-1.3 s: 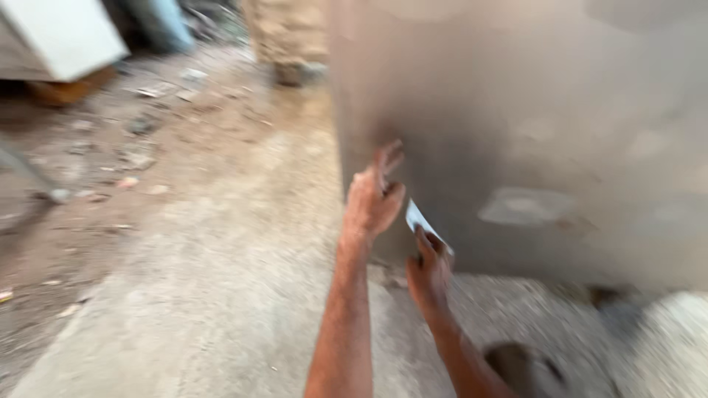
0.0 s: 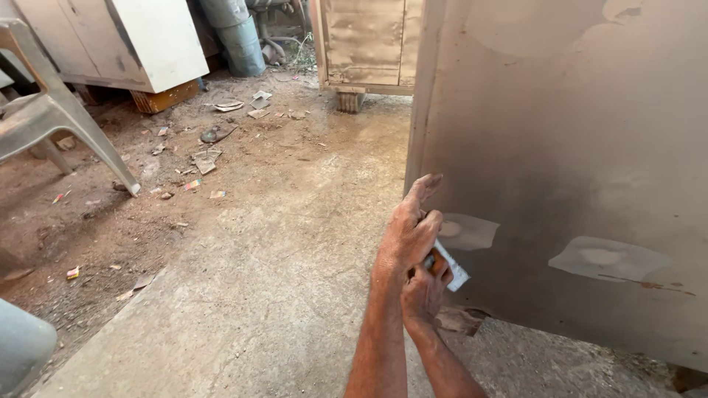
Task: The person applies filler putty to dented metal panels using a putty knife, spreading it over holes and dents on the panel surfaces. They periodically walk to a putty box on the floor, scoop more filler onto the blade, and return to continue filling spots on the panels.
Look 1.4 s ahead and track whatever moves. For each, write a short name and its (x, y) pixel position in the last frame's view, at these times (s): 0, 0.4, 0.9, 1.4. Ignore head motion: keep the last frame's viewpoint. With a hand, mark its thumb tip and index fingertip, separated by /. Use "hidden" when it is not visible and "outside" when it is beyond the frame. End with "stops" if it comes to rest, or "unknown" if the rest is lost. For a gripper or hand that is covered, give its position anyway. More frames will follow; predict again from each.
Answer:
metal putty knife: (447, 266) (527, 317) outside outside
left hand: (432, 219)/(432, 176) (511, 209)/(524, 168) (695, 318)/outside outside
right hand: (400, 266)/(414, 248) (516, 329)/(541, 309) outside outside

